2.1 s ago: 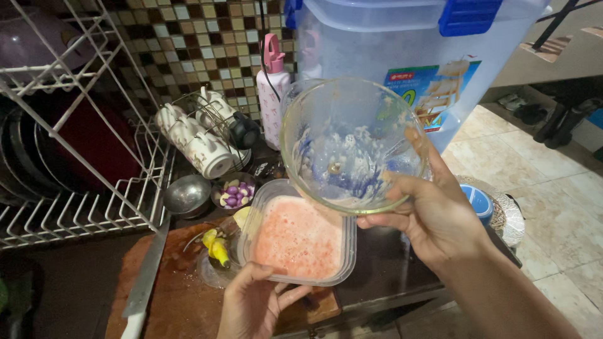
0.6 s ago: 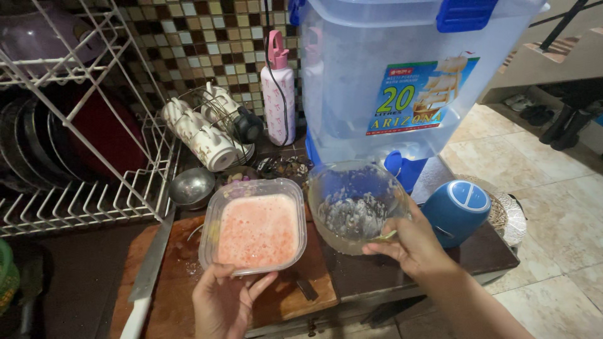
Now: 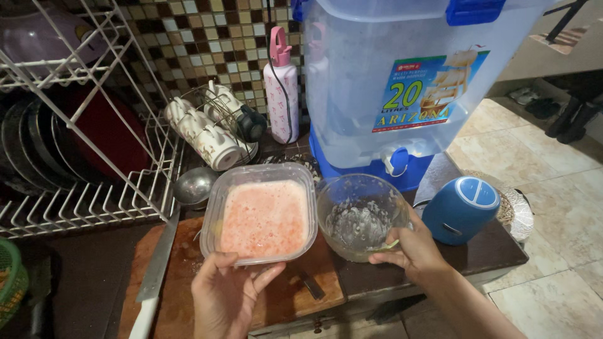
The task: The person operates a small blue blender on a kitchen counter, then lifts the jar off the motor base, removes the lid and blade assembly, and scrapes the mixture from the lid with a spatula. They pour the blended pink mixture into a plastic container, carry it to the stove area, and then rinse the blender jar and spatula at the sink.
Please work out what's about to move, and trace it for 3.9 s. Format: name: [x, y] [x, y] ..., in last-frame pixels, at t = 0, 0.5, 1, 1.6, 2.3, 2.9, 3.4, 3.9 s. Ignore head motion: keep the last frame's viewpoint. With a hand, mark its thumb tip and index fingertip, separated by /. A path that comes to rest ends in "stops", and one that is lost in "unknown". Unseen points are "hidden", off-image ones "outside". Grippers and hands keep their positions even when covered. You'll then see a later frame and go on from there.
clear blender jar: [363, 218] [364, 225] [367, 226] [402, 218] stops
square plastic container of pink mixture: [260, 215] [267, 207] [274, 197] [275, 185] [261, 173] [232, 186] [228, 192] [223, 193]
left hand: [234, 250]/[251, 231] [236, 243]/[255, 221] [243, 233]/[258, 208] [241, 225]/[262, 191] [160, 192]/[228, 161] [98, 215]/[175, 172] [92, 221]/[171, 172] [70, 244]/[155, 181]
right hand: [392, 241]/[398, 202] [392, 246]/[393, 205] [393, 242]/[395, 208] [388, 193]/[382, 175] [356, 137]/[300, 132] [335, 143]/[271, 136] [329, 148]/[264, 142] [325, 142]/[255, 141]

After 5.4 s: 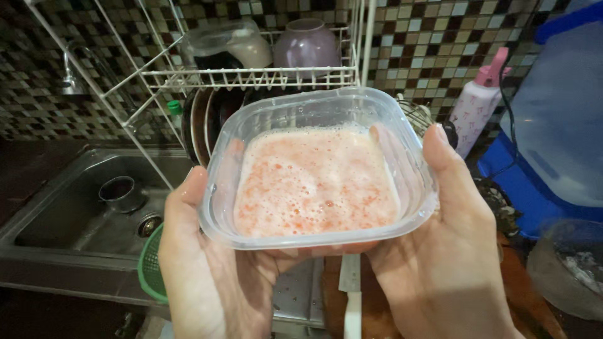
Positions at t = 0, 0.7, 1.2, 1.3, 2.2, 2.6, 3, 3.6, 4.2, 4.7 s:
square plastic container of pink mixture: [316, 174] [227, 138] [187, 124] [178, 118] [182, 106] [180, 106] [182, 108] [180, 103] [194, 112] [200, 118]
clear square container lid: [220, 40] [220, 40] [220, 40] [220, 40] [220, 40] [220, 40] [206, 36] [230, 38] [201, 49] [169, 22]
left hand: [189, 178]/[260, 142] [104, 128]/[190, 111] [100, 114]/[163, 104] [92, 106]/[156, 98] [102, 87]/[154, 82] [109, 90]/[157, 86] [113, 93]/[160, 87] [113, 89]/[159, 82] [132, 104]/[170, 93] [141, 114]/[174, 102]
right hand: [441, 135]/[362, 123] [316, 98]/[263, 98] [255, 95]/[221, 93] [244, 93]/[218, 90] [234, 64]/[239, 60] [240, 51]/[242, 46] [247, 39]/[244, 32] [259, 53]/[260, 39] [247, 62]/[243, 52] [219, 47]/[219, 38]

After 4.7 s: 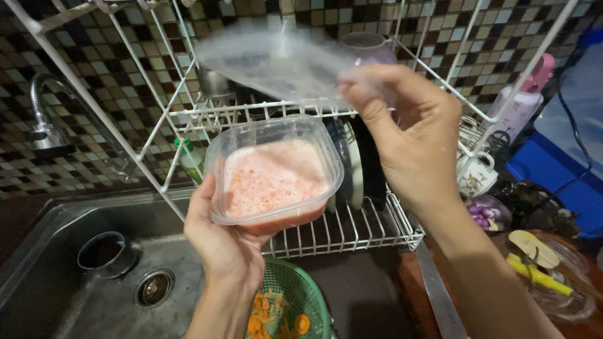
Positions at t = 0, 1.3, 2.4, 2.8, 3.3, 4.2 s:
square plastic container of pink mixture: [274, 175] [292, 178] [306, 180] [288, 195] [221, 225] outside
clear square container lid: [287, 66] [292, 164] [307, 162] [288, 177] [222, 202] outside
left hand: [203, 183]/[232, 156] [199, 179]/[243, 147] [170, 172]/[249, 138] [106, 205]/[210, 149] outside/[147, 192] outside
right hand: [351, 93]/[346, 81] [359, 125]/[339, 105] [411, 104]/[359, 91] [405, 105]/[350, 83] [335, 113]/[281, 97] outside/[4, 143]

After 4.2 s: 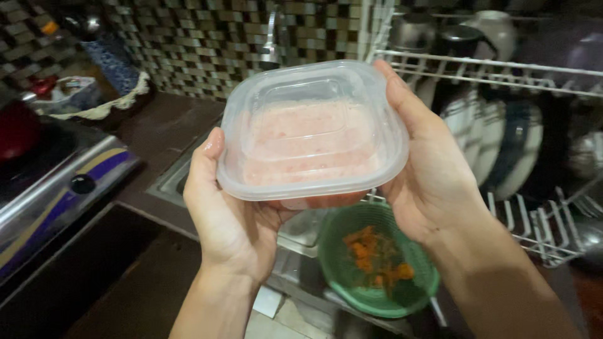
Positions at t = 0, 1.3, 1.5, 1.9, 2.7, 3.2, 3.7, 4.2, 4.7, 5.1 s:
square plastic container of pink mixture: [314, 141] outside outside outside outside outside outside outside outside outside
clear square container lid: [313, 130] outside outside outside outside outside outside outside outside outside
left hand: [208, 133]/[276, 119] outside outside outside outside outside outside outside outside outside
right hand: [397, 78]/[369, 59] outside outside outside outside outside outside outside outside outside

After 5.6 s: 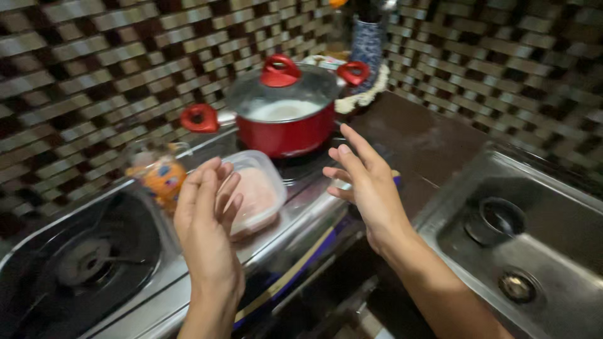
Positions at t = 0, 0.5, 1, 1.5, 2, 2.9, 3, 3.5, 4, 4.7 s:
left hand: [205, 176]/[218, 164] [368, 172]/[378, 163] outside outside unknown
right hand: [345, 150]/[346, 129] [533, 191]/[524, 161] outside unknown

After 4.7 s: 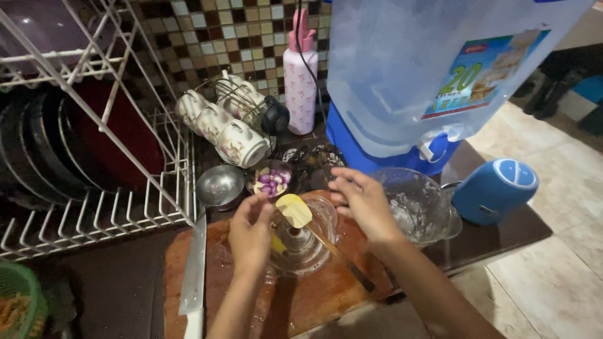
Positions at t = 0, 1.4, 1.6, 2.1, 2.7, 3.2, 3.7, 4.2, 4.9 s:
yellow blender blade assembly: [277, 244] [290, 238] [292, 233] [307, 203] [355, 200] [374, 193] [417, 228] hidden hidden
clear round blender lid: [303, 236] [312, 235] [319, 230] [350, 206] [440, 198] [506, 182] [490, 181] [450, 196] [425, 217]
yellow spatula with wooden handle: [322, 239] [330, 240] [340, 236] [378, 205] [501, 212] [581, 196] [561, 190] [510, 199] [474, 217]
left hand: [269, 207]/[267, 195] [279, 225]/[275, 224] [279, 219]/[276, 218] [291, 185]/[294, 185] [329, 182]/[333, 182] [353, 182]/[358, 180] [411, 211]/[401, 206] [400, 226]/[390, 218] [368, 203]/[373, 215]
right hand: [338, 182]/[332, 174] [336, 234]/[339, 227] [345, 224]/[344, 221] [393, 200]/[390, 195] [493, 185]/[484, 201] [558, 169]/[536, 176] [542, 170]/[520, 171] [496, 179]/[480, 192] [466, 202]/[454, 203]

